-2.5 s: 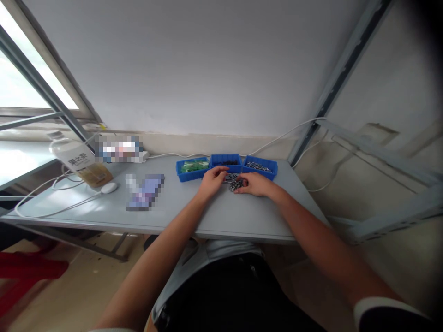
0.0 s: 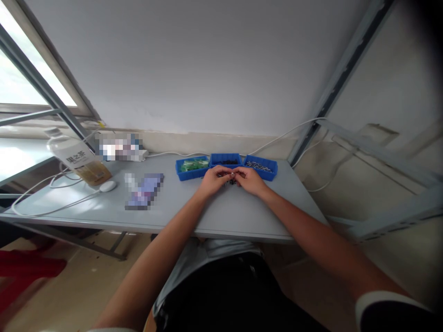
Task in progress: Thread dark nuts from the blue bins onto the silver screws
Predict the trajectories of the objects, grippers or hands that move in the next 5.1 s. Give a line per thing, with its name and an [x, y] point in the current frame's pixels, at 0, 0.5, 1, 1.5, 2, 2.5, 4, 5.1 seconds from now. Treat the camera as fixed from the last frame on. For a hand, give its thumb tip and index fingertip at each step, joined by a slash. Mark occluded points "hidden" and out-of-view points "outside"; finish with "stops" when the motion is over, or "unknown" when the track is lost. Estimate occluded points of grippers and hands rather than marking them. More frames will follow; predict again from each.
left hand: [233, 175]/[233, 173] [233, 172]/[232, 173] [232, 173]/[231, 172] [232, 173]/[230, 172] [234, 174]/[232, 174] [233, 175]/[232, 173] [233, 173]/[232, 171] [226, 169]/[228, 169]
right hand: [233, 175]/[229, 174] [229, 178]/[231, 186] [231, 177]/[231, 182] [231, 177]/[230, 181] [234, 177]/[233, 182] [234, 178]/[233, 183] [232, 175]/[231, 181] [234, 185]/[230, 178]

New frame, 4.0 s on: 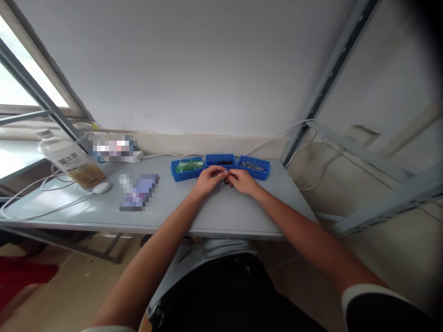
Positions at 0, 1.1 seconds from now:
right hand: [227, 176]/[226, 181] [228, 185]/[224, 179]

